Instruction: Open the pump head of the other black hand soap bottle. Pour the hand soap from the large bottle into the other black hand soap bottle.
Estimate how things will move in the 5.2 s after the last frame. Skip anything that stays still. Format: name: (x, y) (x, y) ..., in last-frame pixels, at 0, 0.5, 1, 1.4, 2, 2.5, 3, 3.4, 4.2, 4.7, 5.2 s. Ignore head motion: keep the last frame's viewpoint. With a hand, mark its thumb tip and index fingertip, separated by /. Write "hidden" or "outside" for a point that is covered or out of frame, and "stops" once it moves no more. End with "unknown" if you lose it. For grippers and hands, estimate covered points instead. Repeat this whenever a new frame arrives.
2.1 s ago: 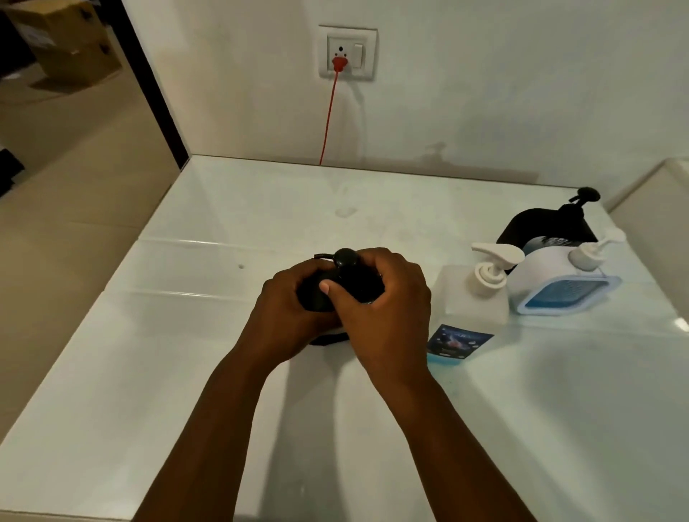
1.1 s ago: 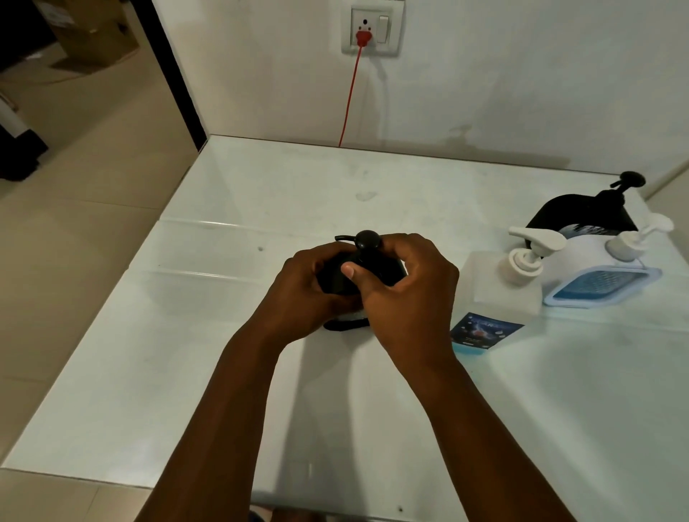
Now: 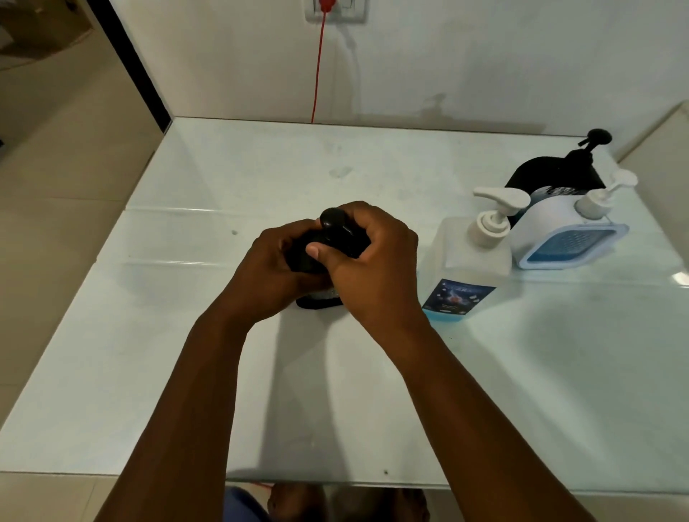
black soap bottle: (318, 266) (317, 263) (314, 261) (311, 260) (313, 260) (313, 258) (313, 259) (315, 259) (307, 255) (317, 258) (290, 213)
black pump head: (335, 232) (334, 230) (331, 223) (327, 222) (331, 221) (332, 219) (333, 215) (344, 148) (349, 230) (352, 250) (365, 275)
left hand: (328, 278)/(342, 242) (331, 278)/(338, 238) (327, 274)/(336, 240) (317, 270)/(333, 239) (318, 267)/(333, 242) (319, 265)/(333, 238) (316, 267)/(333, 239) (328, 272)/(325, 252) (327, 257)/(299, 187) (342, 317)/(322, 197) (329, 261)/(280, 144)
right hand: (309, 243)/(327, 217) (305, 239)/(339, 204) (302, 238)/(345, 183) (306, 237)/(340, 177) (312, 232)/(343, 187) (317, 240)/(347, 184) (308, 229)/(351, 190) (320, 166)/(372, 126) (331, 251)/(358, 201) (349, 261)/(362, 239) (331, 205)/(336, 166)

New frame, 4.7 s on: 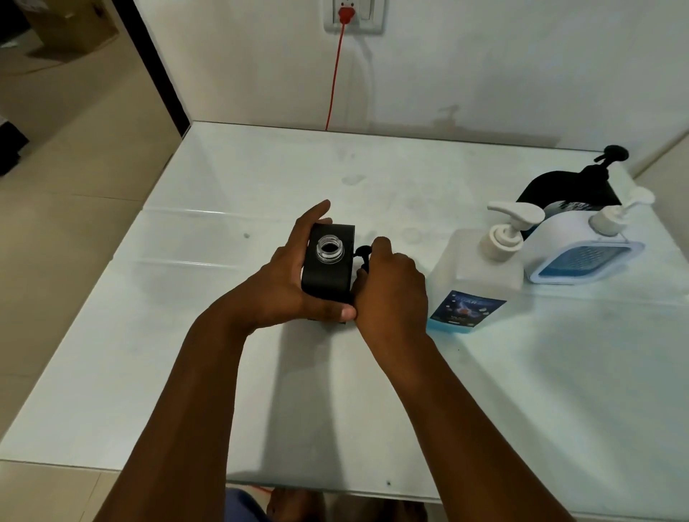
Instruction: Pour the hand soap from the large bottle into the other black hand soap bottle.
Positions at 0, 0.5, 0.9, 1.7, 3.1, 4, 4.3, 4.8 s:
black soap bottle: (328, 265) (304, 220) (375, 235) (441, 250) (448, 249) stops
black pump head: (364, 258) (376, 283) (387, 306) hidden hidden hidden hidden hidden
left hand: (352, 325)/(336, 204) (341, 268)/(298, 152) (408, 291)/(369, 172) (476, 316)/(433, 183) (482, 314)/(442, 181) (481, 310)/(440, 176) (478, 312)/(440, 180) (483, 314)/(445, 176)
right hand: (360, 268)/(373, 248) (346, 213)/(351, 175) (499, 120)/(490, 159) (505, 126)/(474, 183) (486, 167)/(460, 176) (487, 163)/(451, 175) (483, 181)/(451, 178) (487, 176)/(453, 171)

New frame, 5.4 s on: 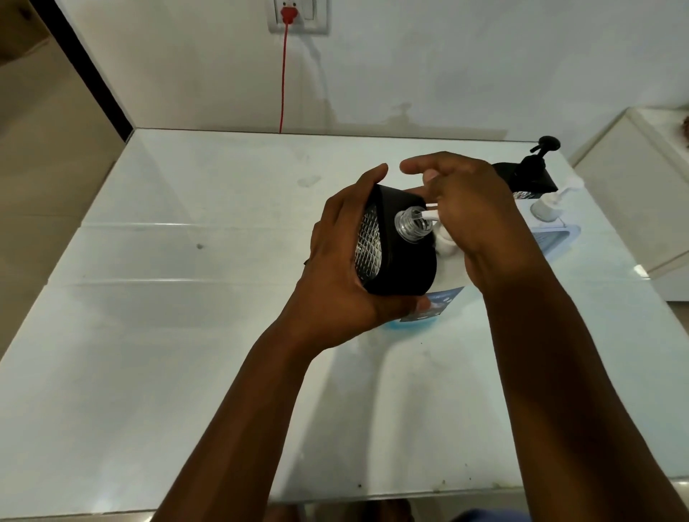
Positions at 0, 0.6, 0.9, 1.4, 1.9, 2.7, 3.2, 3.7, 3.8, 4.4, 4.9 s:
right hand: (433, 171)/(403, 163) (435, 187)/(403, 163) (434, 169)/(415, 171) (436, 178)/(417, 159) (436, 185)/(414, 153) (442, 162)/(420, 156) (438, 180)/(425, 148) (438, 182)/(423, 145) (433, 176)/(422, 144) (433, 176)/(423, 145) (440, 183)/(421, 151)

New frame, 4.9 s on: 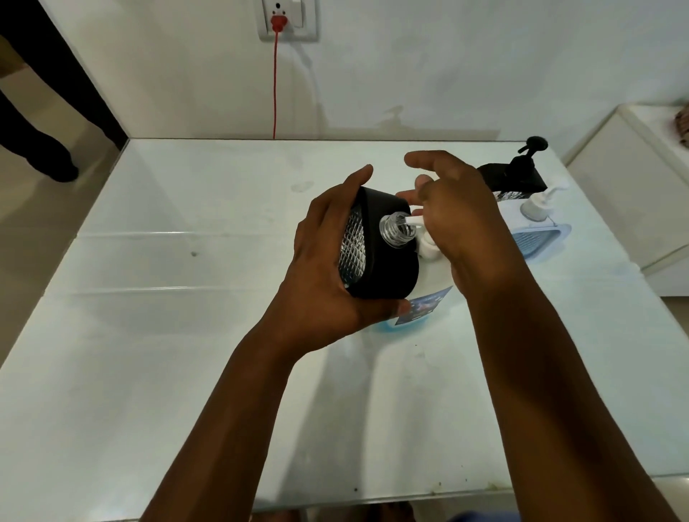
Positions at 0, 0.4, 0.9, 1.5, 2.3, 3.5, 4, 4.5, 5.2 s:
right hand: (426, 187)/(407, 156) (427, 160)/(411, 150) (416, 168)/(406, 154) (423, 164)/(410, 150) (432, 164)/(417, 143) (427, 157)/(406, 145) (429, 161)/(412, 148) (417, 175)/(398, 156) (418, 167)/(406, 152)

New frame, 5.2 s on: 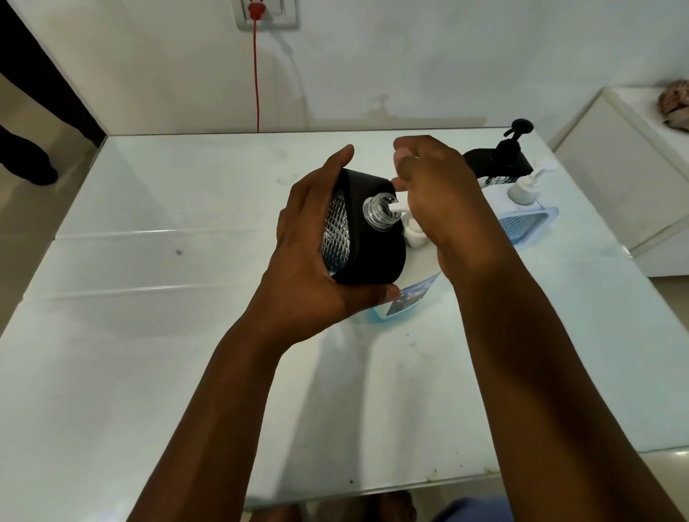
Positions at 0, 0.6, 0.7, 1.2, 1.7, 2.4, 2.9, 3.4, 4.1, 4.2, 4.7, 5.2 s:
right hand: (403, 151)/(391, 137) (407, 148)/(396, 141) (413, 142)/(400, 135) (414, 142)/(408, 125) (412, 156)/(401, 129) (410, 154)/(401, 134) (414, 175)/(403, 138) (417, 157)/(401, 133) (416, 162)/(400, 140) (410, 158)/(397, 141) (415, 159)/(397, 137) (416, 146)/(400, 130)

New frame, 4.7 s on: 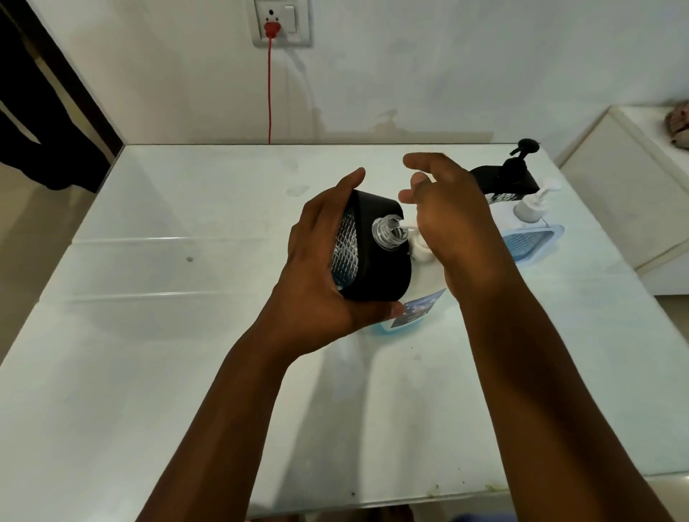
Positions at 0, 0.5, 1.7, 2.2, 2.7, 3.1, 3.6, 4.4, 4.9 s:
right hand: (422, 176)/(405, 154) (424, 164)/(408, 148) (427, 159)/(404, 159) (421, 154)/(410, 151) (421, 161)/(412, 147) (423, 162)/(415, 143) (421, 146)/(416, 129) (420, 171)/(417, 144) (418, 164)/(412, 134)

